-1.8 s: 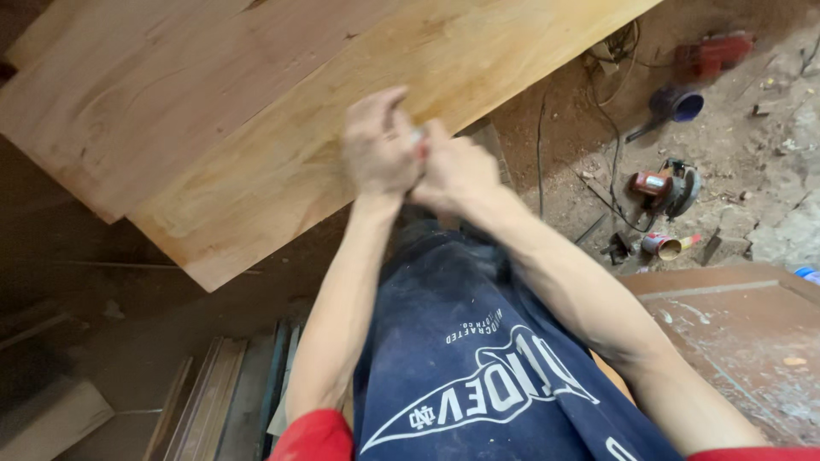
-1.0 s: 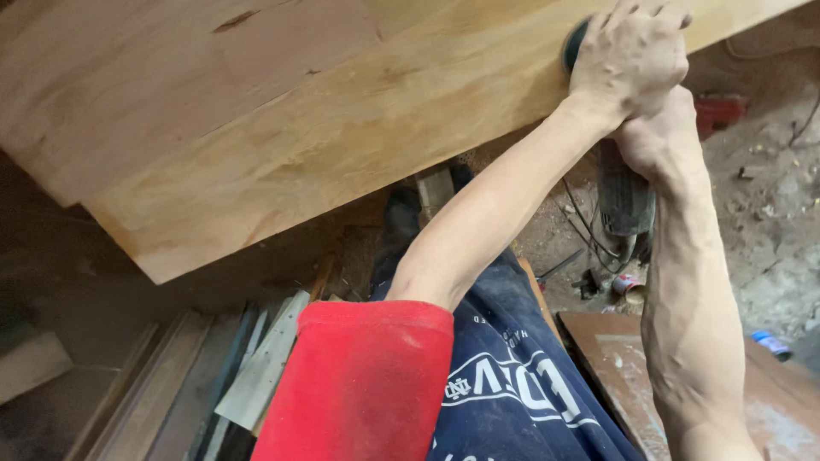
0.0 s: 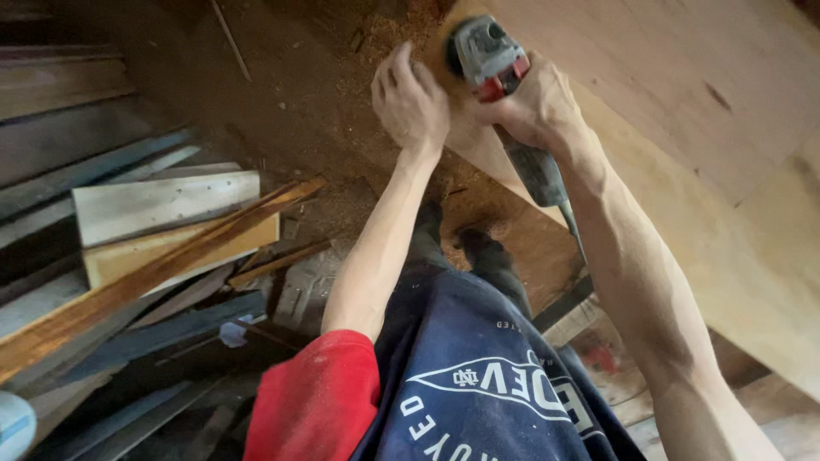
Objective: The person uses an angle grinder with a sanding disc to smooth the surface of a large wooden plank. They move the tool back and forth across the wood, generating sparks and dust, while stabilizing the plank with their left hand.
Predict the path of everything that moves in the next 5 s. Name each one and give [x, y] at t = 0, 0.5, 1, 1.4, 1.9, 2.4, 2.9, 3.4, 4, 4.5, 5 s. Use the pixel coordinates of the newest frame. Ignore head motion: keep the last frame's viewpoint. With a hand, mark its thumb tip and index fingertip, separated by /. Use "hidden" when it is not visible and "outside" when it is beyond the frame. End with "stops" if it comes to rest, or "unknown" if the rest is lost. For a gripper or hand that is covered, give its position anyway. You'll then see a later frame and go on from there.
grey and red angle grinder: [511, 109] [617, 113] [716, 234] [678, 250] [708, 286] [743, 155] [720, 35] [810, 234] [671, 286] [683, 329] [695, 357]
left hand: [428, 60]/[415, 42] [473, 75]/[441, 57] [598, 172]/[621, 114] [594, 180]/[618, 128] [589, 179]/[626, 129] [615, 180]/[636, 115] [606, 174]/[620, 104] [600, 177]/[634, 119] [591, 187]/[629, 145] [598, 232]/[635, 184] [608, 243]/[659, 220]
right hand: [488, 112]/[505, 85] [587, 106]/[612, 81] [701, 220]/[724, 207] [670, 238]/[686, 229] [699, 271]/[730, 268] [728, 136]/[762, 123] [711, 10]/[724, 9] outside [671, 275]/[680, 272] [681, 317]/[695, 307] [693, 342]/[705, 333]

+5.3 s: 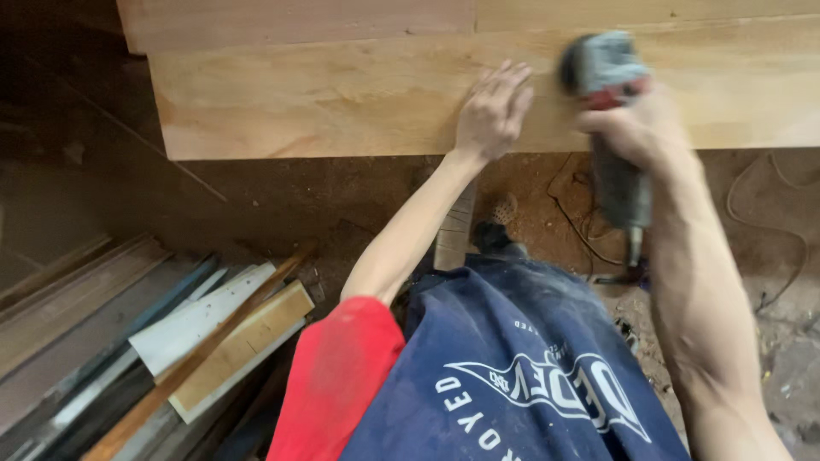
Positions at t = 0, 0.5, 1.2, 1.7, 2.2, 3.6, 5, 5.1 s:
grey and red angle grinder: [615, 125] [462, 121] [649, 171] [613, 163] [543, 172] [639, 173] [554, 124] [563, 122]
left hand: [532, 85]/[527, 57] [472, 55]/[477, 44] [692, 118]/[681, 112] [651, 109]/[646, 106] [551, 119]/[557, 122] [637, 126]/[632, 97] [498, 90]/[490, 57] [524, 90]/[520, 56]
right hand: [581, 123]/[605, 89] [442, 107]/[470, 79] [632, 155]/[657, 135] [614, 149]/[626, 132] [524, 167]/[549, 142] [624, 174]/[644, 154] [528, 137]/[572, 94] [528, 126]/[572, 94]

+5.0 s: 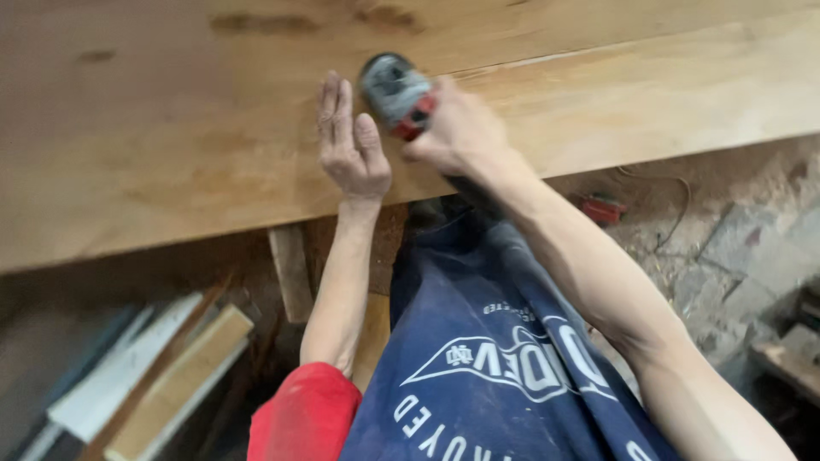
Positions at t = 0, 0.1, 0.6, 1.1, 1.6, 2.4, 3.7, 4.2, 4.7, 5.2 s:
grey and red angle grinder: [429, 134] [436, 132] [654, 136] outside [709, 164] [688, 216] [680, 222] [596, 180] [560, 143] [770, 57]
left hand: [361, 115]/[343, 80] [386, 112]/[373, 76] [571, 137]/[562, 92] [631, 143]/[623, 97] [702, 141]/[709, 109] [754, 183]/[728, 184] [748, 190]/[726, 191] [631, 124]/[620, 124] [530, 80]/[531, 64] [581, 129]/[557, 76]
right hand: [407, 155]/[439, 99] [403, 144]/[438, 99] [633, 133]/[658, 101] [804, 112]/outside [664, 172]/[686, 144] [659, 219]/[682, 204] [666, 225]/[681, 209] [579, 180]/[584, 159] [528, 154]/[560, 112] [741, 46]/[771, 30]

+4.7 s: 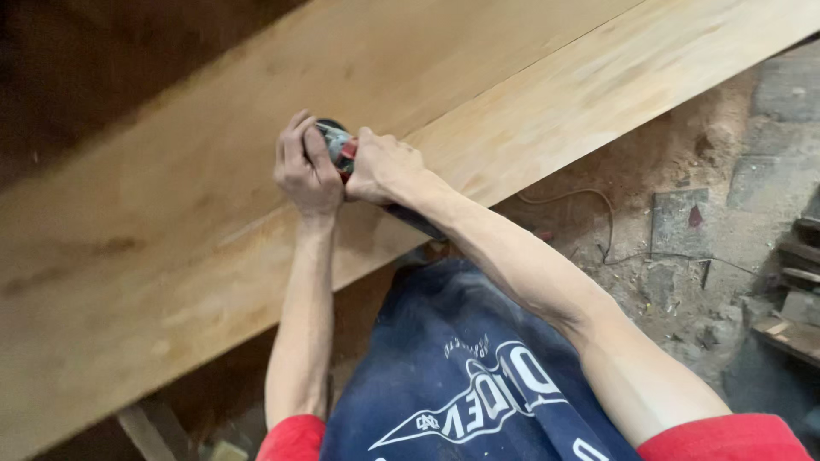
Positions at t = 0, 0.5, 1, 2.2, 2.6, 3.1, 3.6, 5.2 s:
grey and red angle grinder: [372, 173] [512, 53] [367, 112] [509, 56] [614, 14] outside [484, 42] [805, 152]
left hand: [310, 132]/[310, 120] [410, 156]/[366, 122] [364, 175]/[311, 160] [424, 117]/[380, 69] [442, 119]/[404, 67] [433, 114]/[395, 61] [395, 82]/[361, 54] [565, 128]/[552, 73]
right hand: [347, 191]/[366, 149] [485, 53]/[504, 34] [335, 129]/[341, 95] [480, 52]/[490, 33] [585, 25]/[586, 12] outside [456, 43]/[478, 8] [774, 123]/[790, 114]

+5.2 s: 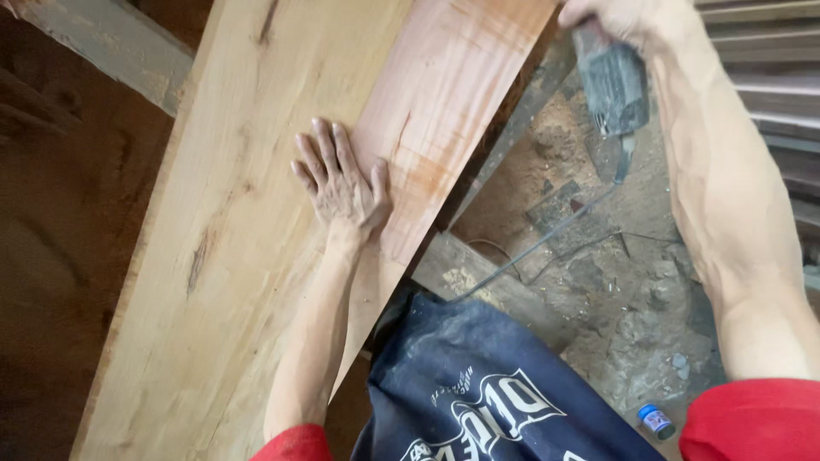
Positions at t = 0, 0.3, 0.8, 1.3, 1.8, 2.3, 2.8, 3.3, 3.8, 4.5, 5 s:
grey and red angle grinder: [602, 45] [500, 166] [566, 49] [505, 154] [503, 169] [503, 124] [455, 214] [461, 192] [401, 235] [490, 92] [578, 80]
left hand: [380, 165]/[332, 128] [358, 148]/[341, 117] [376, 158]/[343, 132] [370, 163]/[340, 139] [375, 162]/[343, 144] [381, 156]/[359, 137] [456, 187]/[455, 170] [463, 171]/[458, 157] [385, 217]/[383, 204] [369, 210]/[317, 174] [392, 207]/[342, 158]
right hand: [553, 39]/[566, 14] [481, 185]/[487, 129] [526, 76]/[527, 50] [478, 173]/[483, 121] [487, 182]/[490, 139] [476, 154]/[475, 117] [452, 213]/[467, 192] [459, 195]/[463, 169] [391, 246]/[403, 223] [461, 96]/[474, 74] [541, 58]/[548, 39]

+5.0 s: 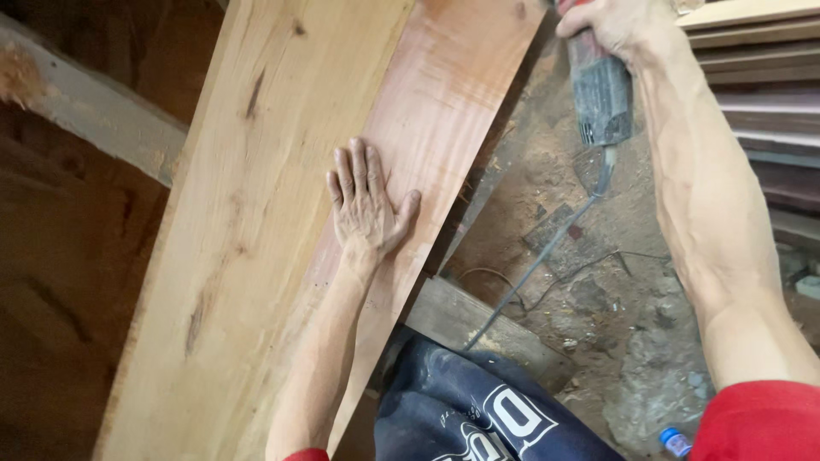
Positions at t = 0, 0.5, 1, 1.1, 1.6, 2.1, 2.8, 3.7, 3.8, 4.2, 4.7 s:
grey and red angle grinder: [594, 54] [586, 26] [490, 38] [438, 89] outside outside outside [292, 125] [294, 95] [254, 144] [280, 135]
left hand: [416, 194]/[366, 149] [417, 195]/[367, 151] [418, 185]/[377, 137] [401, 188]/[360, 145] [365, 150]/[307, 109] [373, 134]/[319, 90] [363, 126]/[301, 85] [230, 246]/[184, 249] [228, 243]/[177, 253] [228, 250]/[183, 256] [215, 234]/[172, 239]
right hand: [556, 36]/[562, 18] [547, 11]/[558, 1] [457, 49]/[474, 34] [413, 99]/[434, 73] outside outside outside [266, 155]/[268, 108] [271, 129]/[271, 93] [241, 175]/[241, 146] [264, 163]/[265, 118]

